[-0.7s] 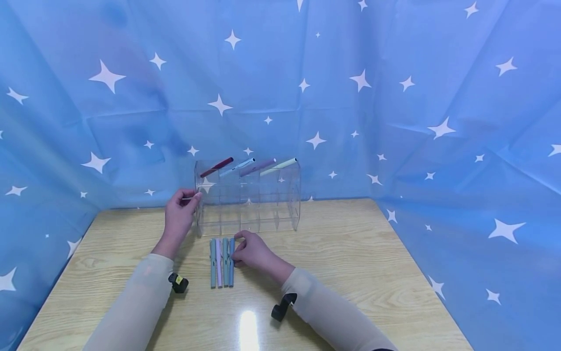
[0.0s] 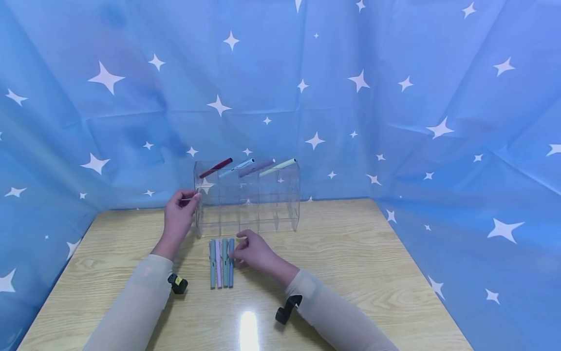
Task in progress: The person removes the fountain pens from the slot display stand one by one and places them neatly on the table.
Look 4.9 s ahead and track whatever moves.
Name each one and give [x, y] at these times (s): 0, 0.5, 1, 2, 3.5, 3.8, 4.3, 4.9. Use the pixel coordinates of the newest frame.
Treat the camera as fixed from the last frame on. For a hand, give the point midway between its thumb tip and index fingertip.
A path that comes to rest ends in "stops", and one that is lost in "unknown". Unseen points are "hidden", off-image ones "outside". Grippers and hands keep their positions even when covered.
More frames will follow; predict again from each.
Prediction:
mint green fountain pen: [278, 167] [278, 167] [278, 167] [277, 167] [292, 158] [297, 161] [283, 179] [275, 195]
right hand: [239, 245] [243, 240] [267, 212] [293, 162] [300, 154] [305, 156] [290, 170] [286, 182]

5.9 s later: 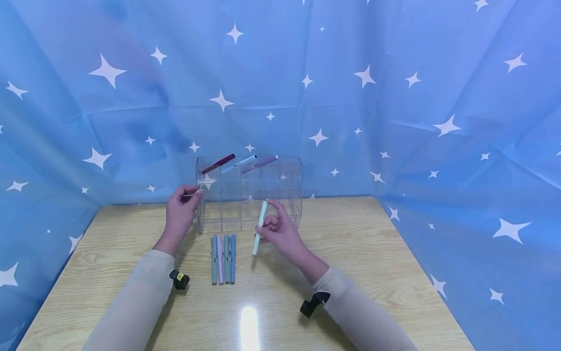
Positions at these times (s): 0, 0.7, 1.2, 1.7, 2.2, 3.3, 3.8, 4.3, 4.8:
mint green fountain pen: [259, 228] [246, 250] [240, 256] stops
right hand: [268, 214] [252, 237] [245, 243] [244, 245] [243, 247] [246, 243] [248, 240] [268, 209] [283, 169]

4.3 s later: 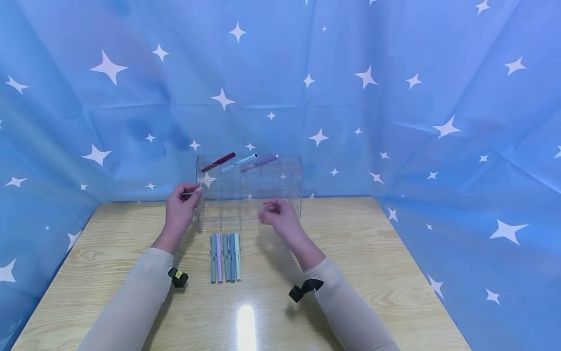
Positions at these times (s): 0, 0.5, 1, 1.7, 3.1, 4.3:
purple fountain pen: [259, 163] [259, 163] [259, 163] [258, 162] [276, 168] [258, 222]
right hand: [268, 208] [284, 168] [275, 159] [263, 161] [280, 162] [267, 207]

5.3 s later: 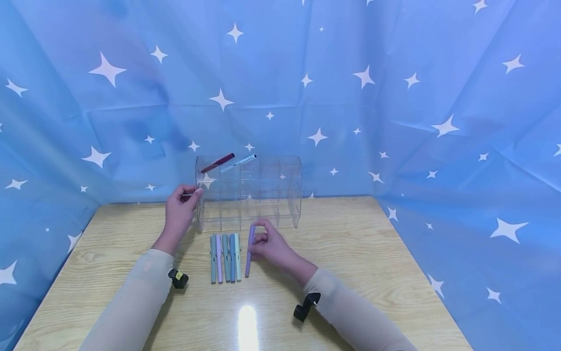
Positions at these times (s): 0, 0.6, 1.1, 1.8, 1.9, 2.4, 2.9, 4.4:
right hand: [257, 237] [251, 241] [248, 243] [248, 243] [248, 242] [250, 242] [254, 226] [245, 161]

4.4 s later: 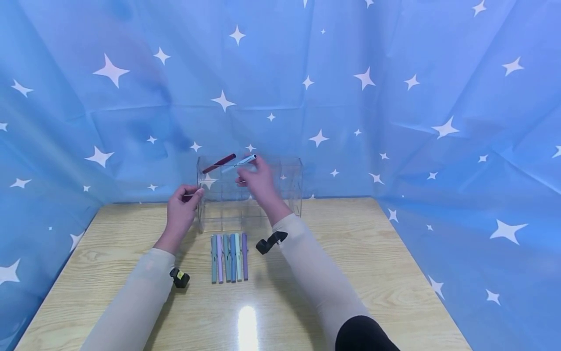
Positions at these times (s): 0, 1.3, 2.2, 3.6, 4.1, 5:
light blue fountain pen: [239, 164] [254, 156] [259, 176] [255, 237] [253, 248] [253, 252]
right hand: [247, 162] [261, 152] [275, 163] [261, 220] [259, 232] [259, 236]

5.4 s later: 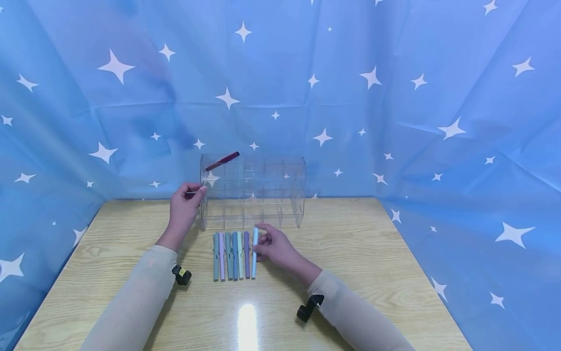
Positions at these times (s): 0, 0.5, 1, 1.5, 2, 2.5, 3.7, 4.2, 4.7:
dark red fountain pen: [223, 161] [223, 161] [223, 161] [223, 161] [223, 161] [223, 161] [221, 161] [225, 156] [237, 154]
right hand: [260, 237] [259, 237] [258, 239] [260, 235] [257, 212] [246, 168] [224, 161] [230, 154] [244, 148]

